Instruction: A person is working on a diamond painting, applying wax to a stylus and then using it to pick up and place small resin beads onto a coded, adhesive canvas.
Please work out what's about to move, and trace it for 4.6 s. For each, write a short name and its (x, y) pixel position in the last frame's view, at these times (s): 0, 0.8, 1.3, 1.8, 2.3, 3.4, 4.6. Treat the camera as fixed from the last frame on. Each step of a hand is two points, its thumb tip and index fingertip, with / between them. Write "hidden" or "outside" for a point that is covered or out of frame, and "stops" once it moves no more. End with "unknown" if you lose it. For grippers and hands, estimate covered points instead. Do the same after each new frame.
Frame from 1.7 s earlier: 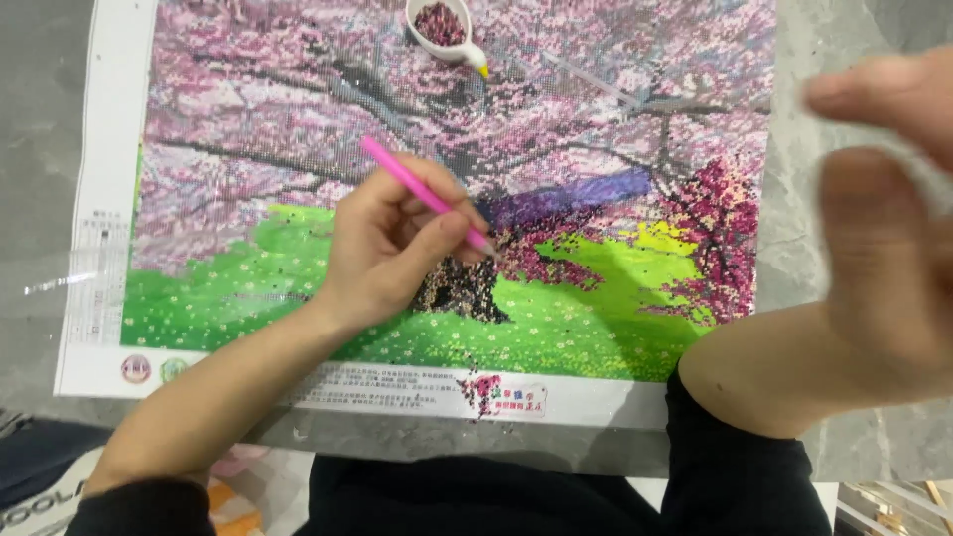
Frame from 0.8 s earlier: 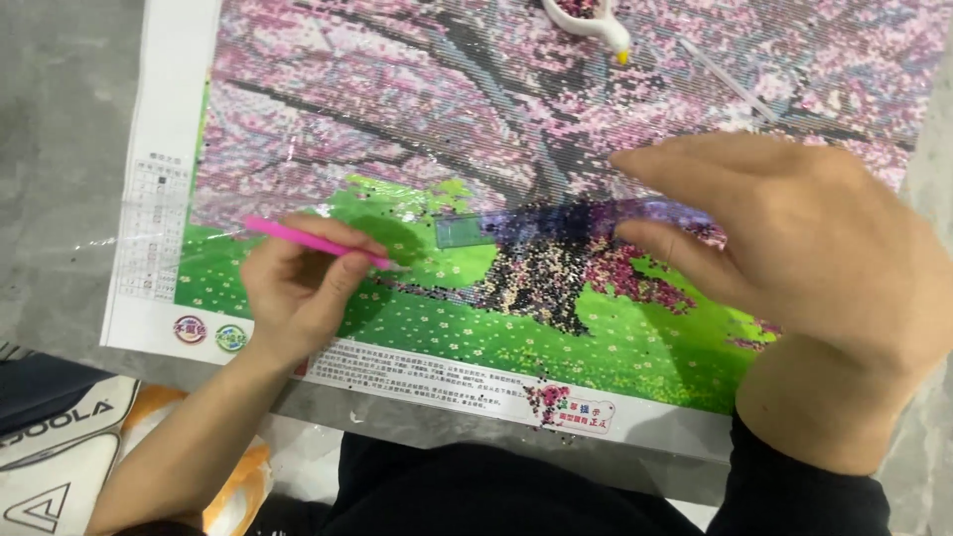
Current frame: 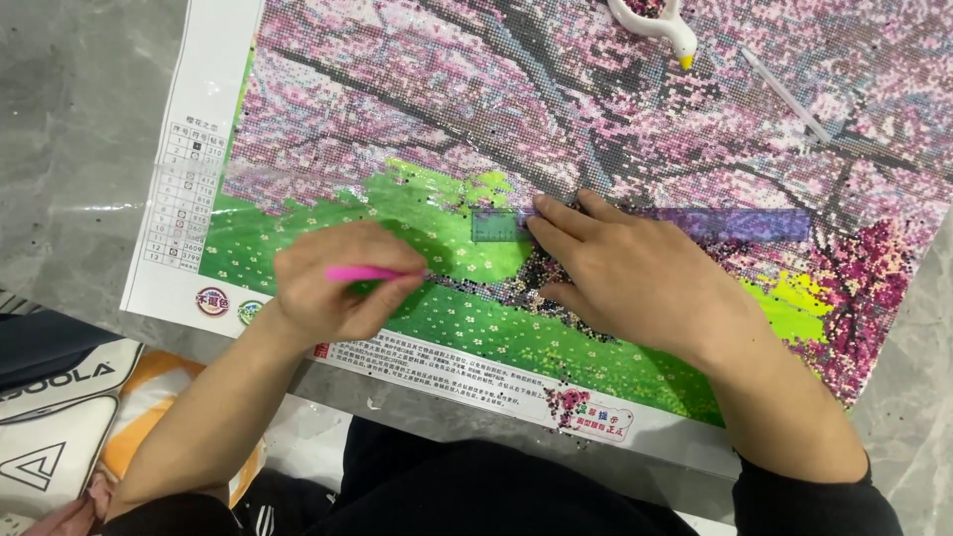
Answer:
pink stylus pen: (375, 274) (417, 279) (424, 280) (395, 262) (372, 255) (479, 319) (638, 289)
translucent blue ruler: (640, 225) (640, 225) (640, 225) (640, 225) (588, 242) (585, 246) (587, 237)
left hand: (418, 270)/(416, 276) (442, 287)/(438, 285) (445, 289)/(441, 284) (436, 277)/(427, 270) (414, 253)/(402, 257) (470, 311)/(446, 317) (616, 279)/(609, 259)
right hand: (540, 297)/(527, 219) (541, 291)/(530, 218) (541, 291)/(529, 218) (541, 291)/(529, 217) (527, 315)/(466, 269) (553, 306)/(515, 256) (641, 288)/(620, 248)

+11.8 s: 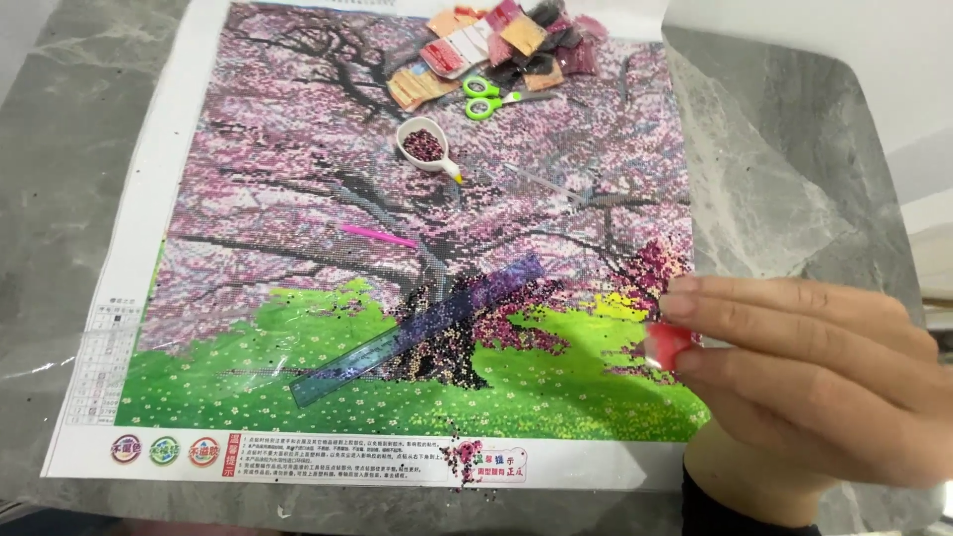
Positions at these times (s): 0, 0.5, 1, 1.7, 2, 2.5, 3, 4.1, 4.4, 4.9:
pink stylus pen: (383, 237) (383, 237) (383, 237) (422, 244) hidden hidden (544, 295) (519, 320) (520, 299) (509, 211)
small red wax piece: (669, 345) (667, 314) (705, 304) (705, 335) (650, 345) (600, 295) (591, 261) (594, 257) (597, 254) (596, 268)
right hand: (643, 341)/(683, 353) (669, 322)/(680, 323) (714, 319)/(715, 312) (683, 327)/(731, 330) (622, 338)/(645, 327) (586, 319)/(602, 277) (568, 279)/(599, 229) (571, 251)/(631, 195) (571, 251)/(631, 199) (570, 268)/(645, 219)

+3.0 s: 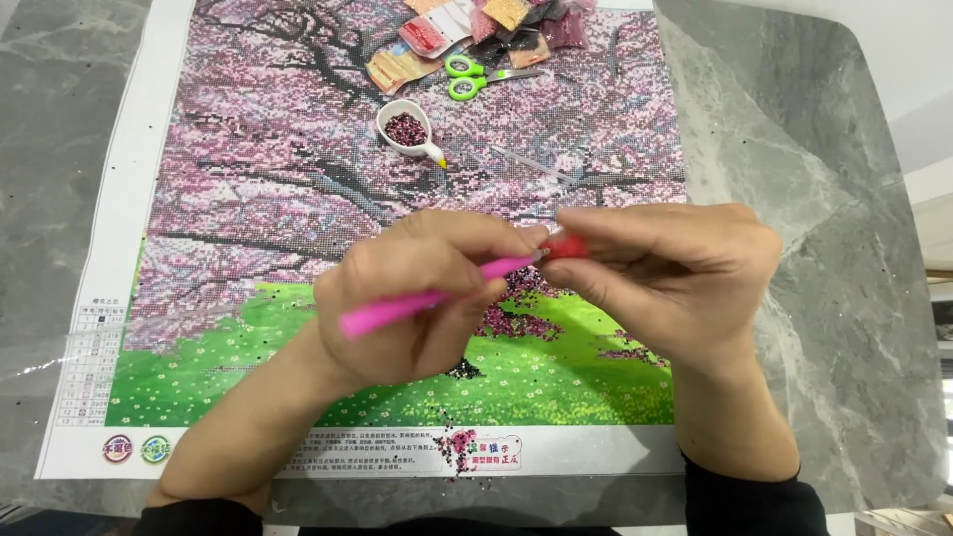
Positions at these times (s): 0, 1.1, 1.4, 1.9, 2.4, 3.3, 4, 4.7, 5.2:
pink stylus pen: (441, 293) (448, 318) (441, 295) (434, 194) (405, 196) (332, 208) (344, 205) hidden (310, 229)
small red wax piece: (566, 247) (568, 243) (572, 239) (570, 254) (568, 266) (534, 294) (534, 303) (544, 295) (552, 292)
left hand: (495, 287)/(496, 301) (506, 299)/(508, 302) (501, 292)/(517, 287) (468, 186)/(457, 173) (451, 194)/(428, 171) (438, 189)/(408, 166) (434, 186)/(411, 163) (418, 197)/(397, 171) (434, 199)/(420, 173)
right hand: (544, 266)/(572, 213) (545, 237)/(603, 175) (546, 237)/(605, 180) (544, 256)/(618, 201) (542, 272)/(580, 190) (516, 303)/(556, 187) (515, 307)/(555, 196) (524, 298)/(601, 156) (538, 285)/(586, 197)

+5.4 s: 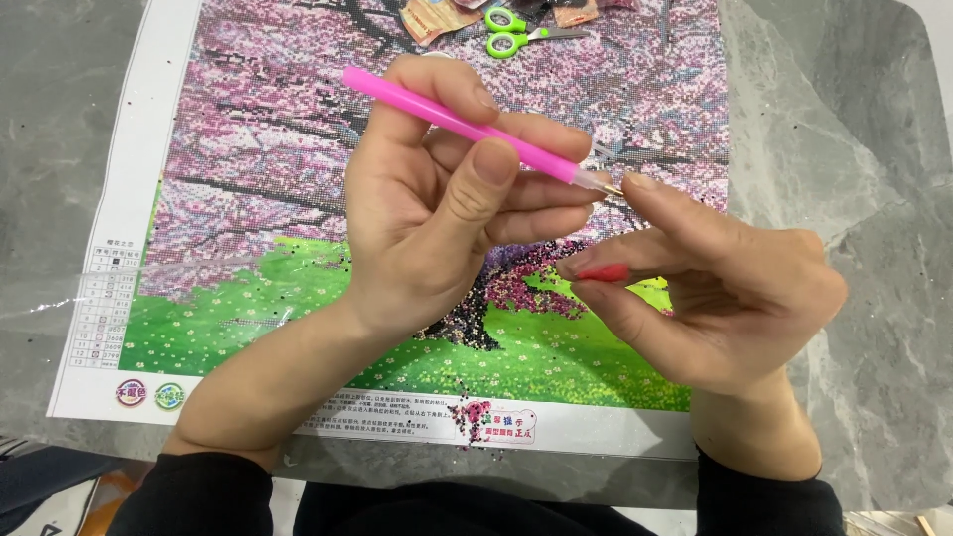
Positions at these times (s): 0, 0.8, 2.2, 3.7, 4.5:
pink stylus pen: (479, 134) (577, 242) (530, 285) (538, 287) (540, 298)
small red wax piece: (602, 272) (811, 162) (617, 184) hidden (582, 309)
left hand: (503, 148)/(483, 121) (608, 288)/(609, 264) (542, 314)/(541, 306) (555, 305)/(553, 293) (558, 315)/(556, 300)
right hand: (584, 263)/(639, 181) (760, 165)/(839, 113) (593, 174)/(605, 161) (604, 303)/(584, 300) (584, 322)/(565, 314)

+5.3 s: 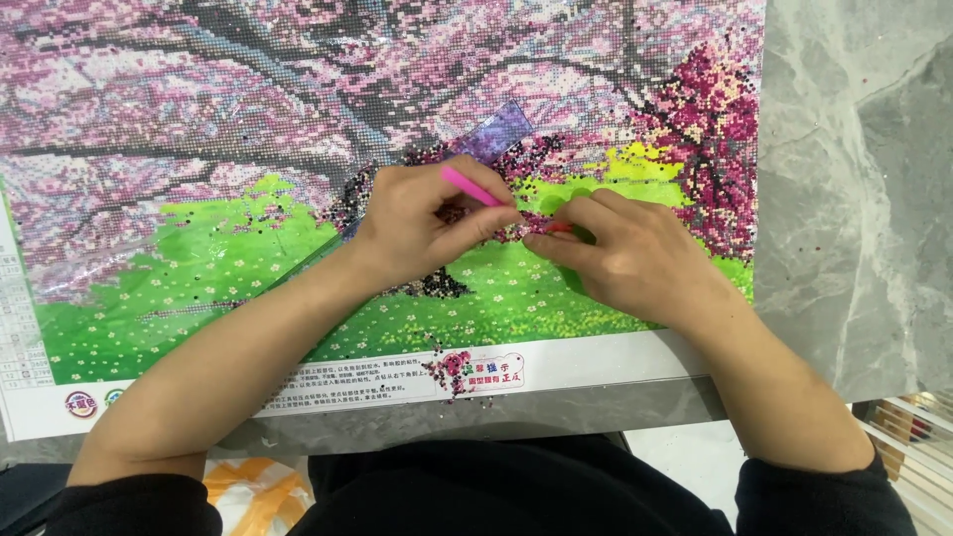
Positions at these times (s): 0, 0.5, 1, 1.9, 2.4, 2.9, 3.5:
pink stylus pen: (479, 194) (474, 181) (472, 178) (458, 189) (457, 195) (507, 211) (510, 210)
left hand: (517, 219)/(509, 201) (511, 203)/(505, 192) (508, 199)/(500, 188) (486, 212)/(488, 195) (487, 224)/(487, 206) (529, 230)/(525, 221) (532, 234)/(521, 222)
right hand: (566, 242)/(538, 235) (576, 238)/(540, 239) (572, 240)/(531, 231) (556, 233)/(549, 224) (557, 231)/(556, 223) (558, 226)/(556, 228) (563, 219)/(548, 230)

